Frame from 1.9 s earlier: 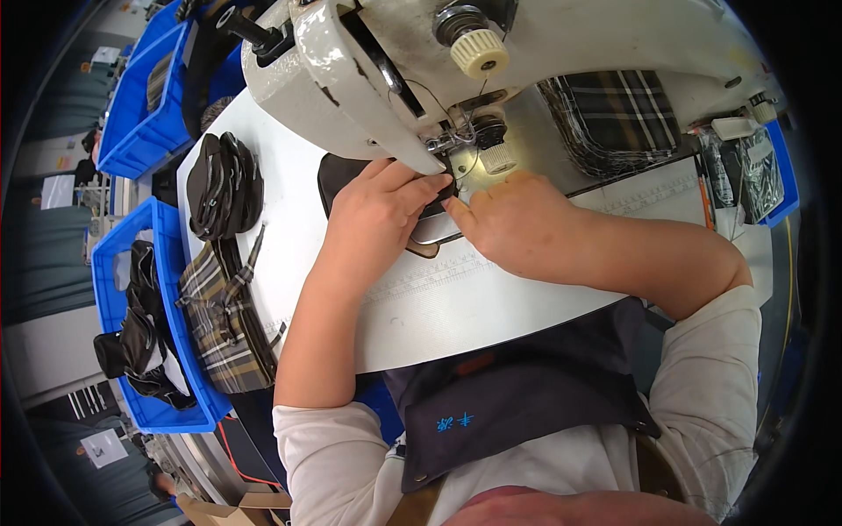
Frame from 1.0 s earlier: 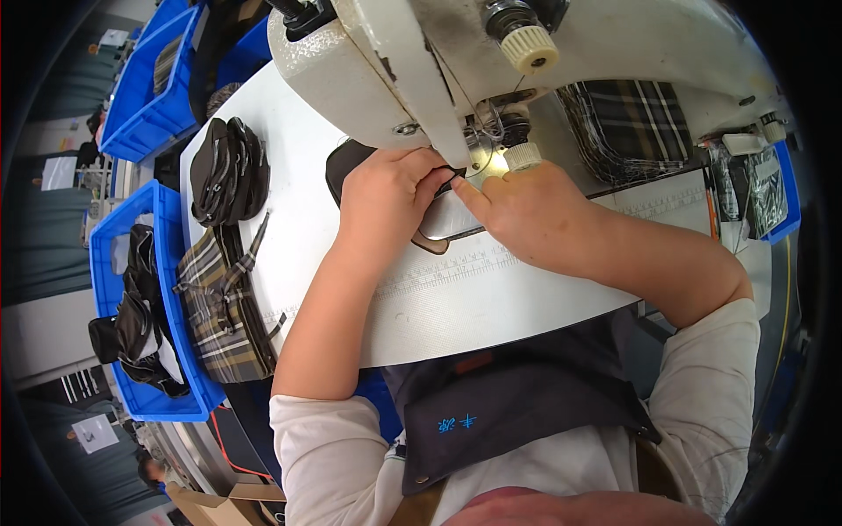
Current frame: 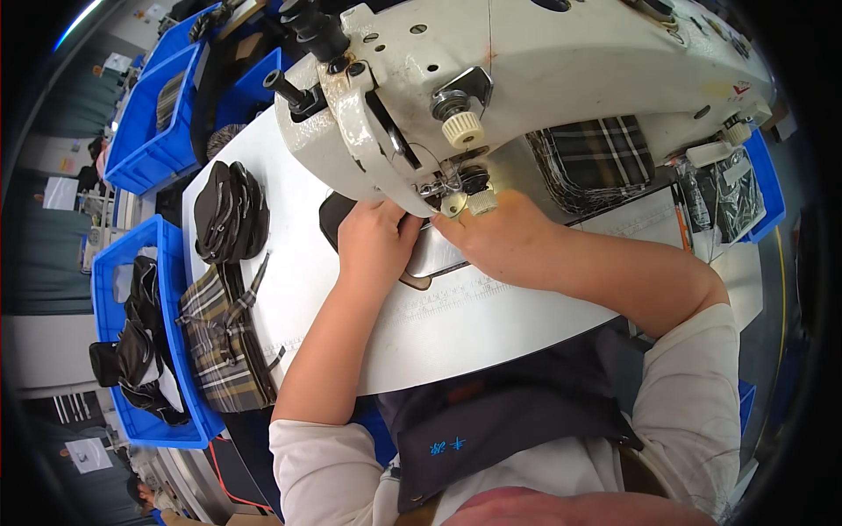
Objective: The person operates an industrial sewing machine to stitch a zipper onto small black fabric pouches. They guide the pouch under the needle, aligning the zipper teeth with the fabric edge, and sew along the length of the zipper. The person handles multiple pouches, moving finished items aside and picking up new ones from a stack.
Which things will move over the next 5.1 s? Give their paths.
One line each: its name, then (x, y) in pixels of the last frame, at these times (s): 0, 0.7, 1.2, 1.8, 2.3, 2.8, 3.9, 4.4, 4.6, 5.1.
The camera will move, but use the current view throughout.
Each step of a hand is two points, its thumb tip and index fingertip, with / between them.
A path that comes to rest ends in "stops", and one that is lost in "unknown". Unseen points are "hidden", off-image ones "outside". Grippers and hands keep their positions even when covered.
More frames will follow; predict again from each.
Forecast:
black zippered fabric pouch: (351, 216) (360, 226) (355, 227) (360, 228) (357, 227) (357, 226) (356, 227) (357, 228) (362, 230) (384, 232)
left hand: (422, 211)/(414, 198) (427, 240)/(422, 209) (411, 228)/(418, 212) (420, 233)/(424, 217) (417, 225)/(424, 214) (420, 236)/(430, 218) (418, 214)/(422, 203) (424, 215)/(427, 205) (425, 213)/(426, 201) (417, 267)/(416, 229)
right hand: (471, 237)/(443, 217) (467, 241)/(441, 228) (465, 241)/(442, 223) (463, 251)/(448, 231) (472, 250)/(445, 227) (475, 249)/(455, 229) (465, 240)/(460, 229) (476, 238)/(453, 223) (474, 234)/(458, 220) (482, 238)/(463, 220)

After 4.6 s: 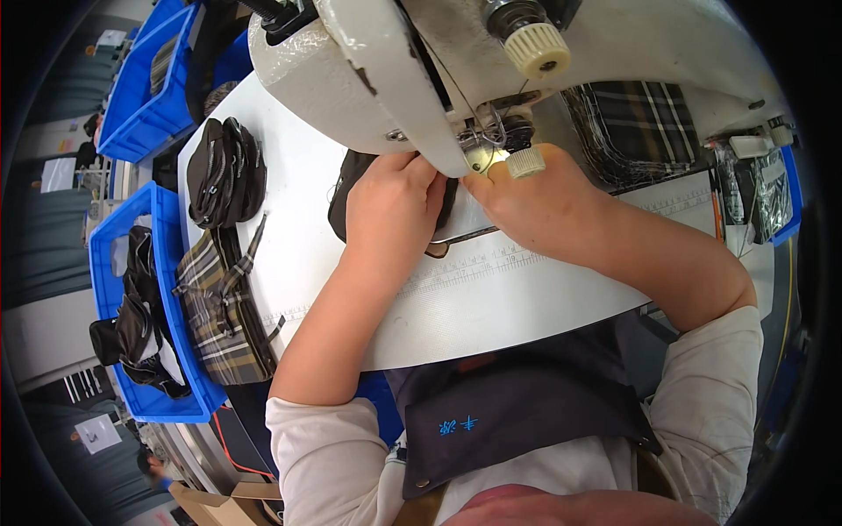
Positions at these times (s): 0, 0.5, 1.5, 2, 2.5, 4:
black zippered fabric pouch: (368, 188) (394, 191) (383, 192) (379, 193) (377, 193) (391, 187)
left hand: (441, 170)/(443, 157) (431, 232)/(431, 188) (427, 216)/(440, 178) (430, 207)/(448, 176) (422, 211)/(449, 177) (450, 211)/(461, 169)
right hand: (496, 197)/(477, 180) (503, 201)/(484, 180) (486, 232)/(476, 215) (485, 234)/(477, 219) (485, 234)/(477, 220) (511, 210)/(503, 204)

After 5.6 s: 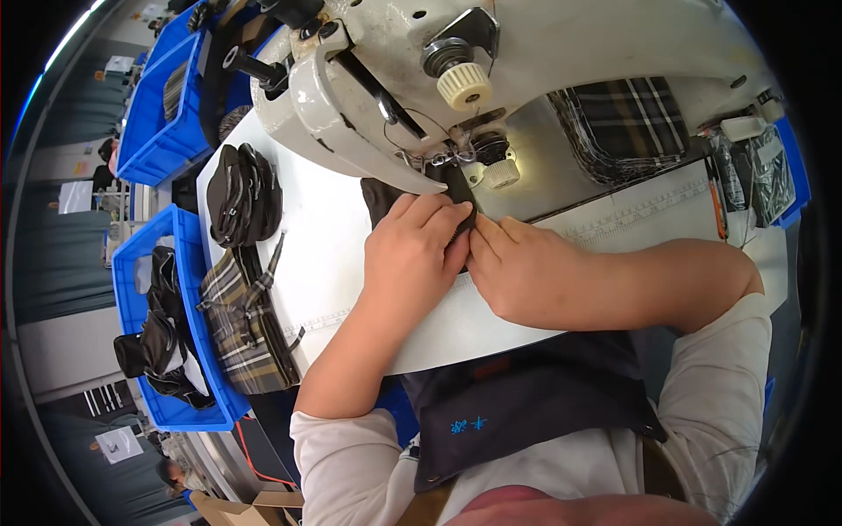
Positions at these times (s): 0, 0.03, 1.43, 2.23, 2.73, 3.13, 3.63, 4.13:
black zippered fabric pouch: (414, 204) (416, 204) (404, 198) (403, 194) (390, 181) (397, 175) (402, 190) (397, 194)
left hand: (457, 233)/(464, 209) (458, 234)/(464, 210) (455, 217)/(461, 197) (458, 222)/(467, 200) (450, 203)/(448, 177) (445, 225)/(449, 182) (446, 219)/(456, 195) (439, 200)/(444, 176)
right hand: (510, 275)/(488, 243) (510, 276)/(488, 243) (504, 258)/(486, 223) (508, 257)/(491, 225) (497, 239)/(485, 220) (491, 247)/(471, 224) (494, 232)/(482, 214) (480, 245)/(464, 217)

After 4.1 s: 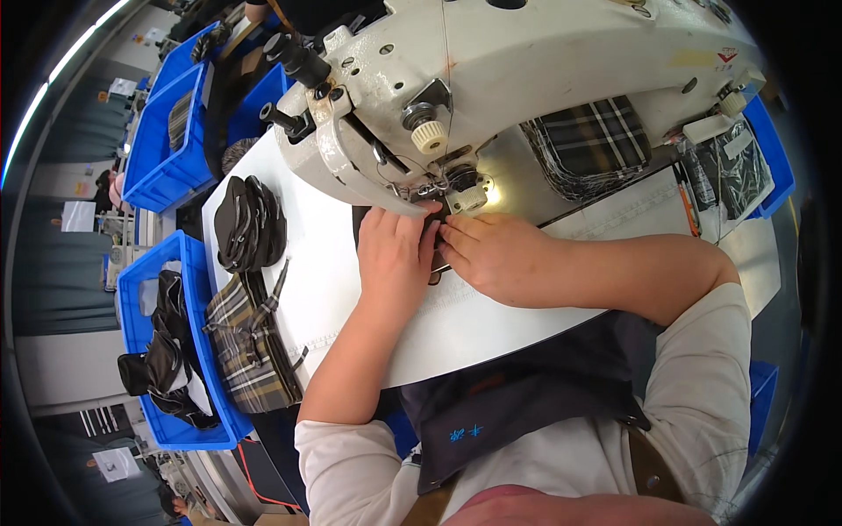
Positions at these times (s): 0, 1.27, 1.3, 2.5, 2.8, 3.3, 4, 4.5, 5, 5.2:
black zippered fabric pouch: (391, 222) (391, 219) (391, 220) (379, 214) (373, 218) (376, 212) (369, 218) (373, 215) (378, 214) (386, 218)
left hand: (428, 226)/(431, 204) (439, 246)/(450, 224) (438, 246)/(449, 223) (433, 231)/(444, 212) (432, 228)/(439, 207) (429, 229)/(441, 208) (434, 226)/(442, 201) (428, 218)/(429, 198) (415, 239)/(426, 198) (392, 237)/(412, 205)
right hand: (467, 265)/(451, 240) (484, 274)/(477, 262) (483, 272)/(476, 260) (474, 263)/(471, 252) (478, 258)/(466, 241) (484, 253)/(464, 231) (485, 249)/(467, 229) (476, 253)/(450, 229) (469, 271)/(436, 247) (470, 266)/(435, 244)

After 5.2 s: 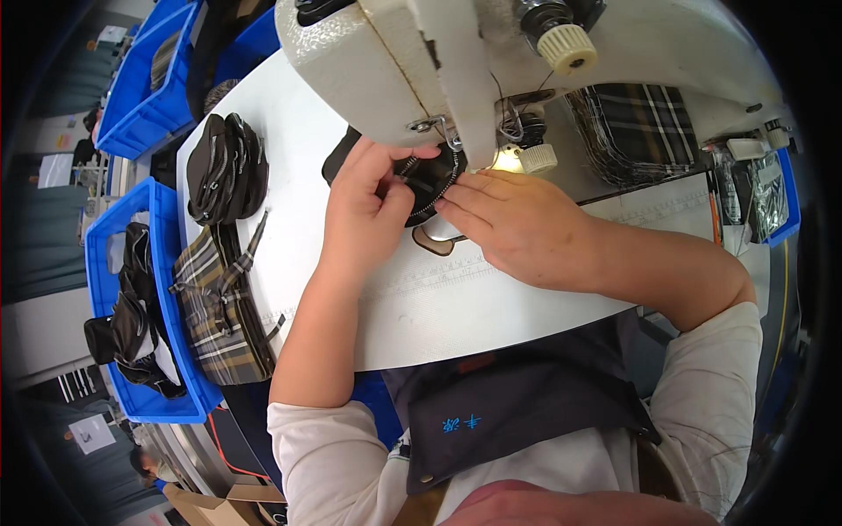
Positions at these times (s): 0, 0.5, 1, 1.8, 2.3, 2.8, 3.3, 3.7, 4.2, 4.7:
black zippered fabric pouch: (392, 170) (381, 183) (378, 184) (381, 186) (383, 187) (384, 190) (386, 191) (391, 194) (402, 187) (394, 191)
left hand: (397, 193)/(427, 158) (419, 203)/(433, 168) (439, 177)/(439, 159) (454, 198)/(463, 178) (452, 203)/(461, 182) (452, 201)/(464, 175) (452, 204)/(458, 185) (451, 205)/(456, 180) (435, 223)/(442, 173) (431, 223)/(444, 184)
right hand: (484, 237)/(448, 206) (475, 236)/(461, 208) (474, 241)/(467, 217) (499, 242)/(492, 226) (506, 242)/(502, 231) (504, 245)/(496, 228) (507, 245)/(501, 227) (497, 236)/(492, 220) (489, 238)/(480, 221) (482, 243)/(471, 227)

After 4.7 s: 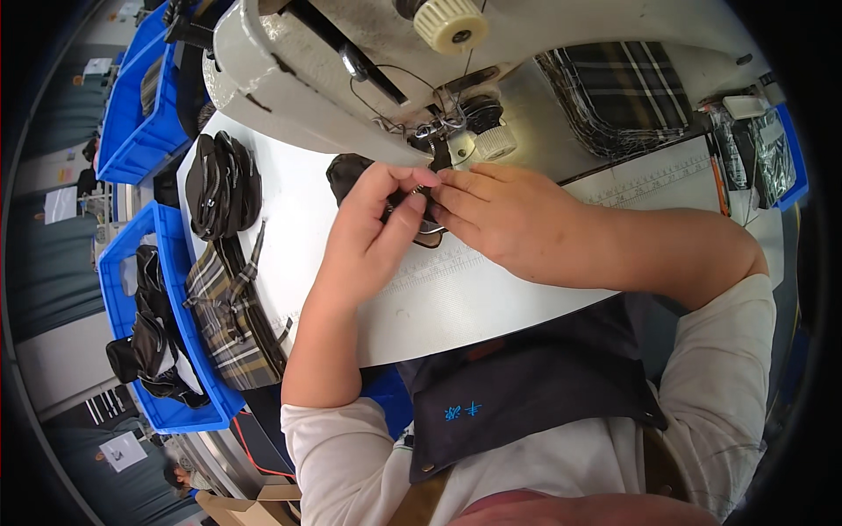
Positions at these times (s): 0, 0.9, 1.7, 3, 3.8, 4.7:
black zippered fabric pouch: (378, 188) (373, 189) (381, 192) (372, 187) (366, 187) (362, 180)
left hand: (418, 215)/(426, 176) (437, 207)/(450, 187) (447, 214)/(458, 190) (446, 196)/(452, 179) (437, 190)/(439, 176) (439, 176)/(436, 167)
right hand: (473, 230)/(460, 215) (502, 226)/(494, 213) (516, 236)/(518, 232) (495, 222)/(479, 204) (492, 214)/(489, 203) (489, 195)/(487, 189)

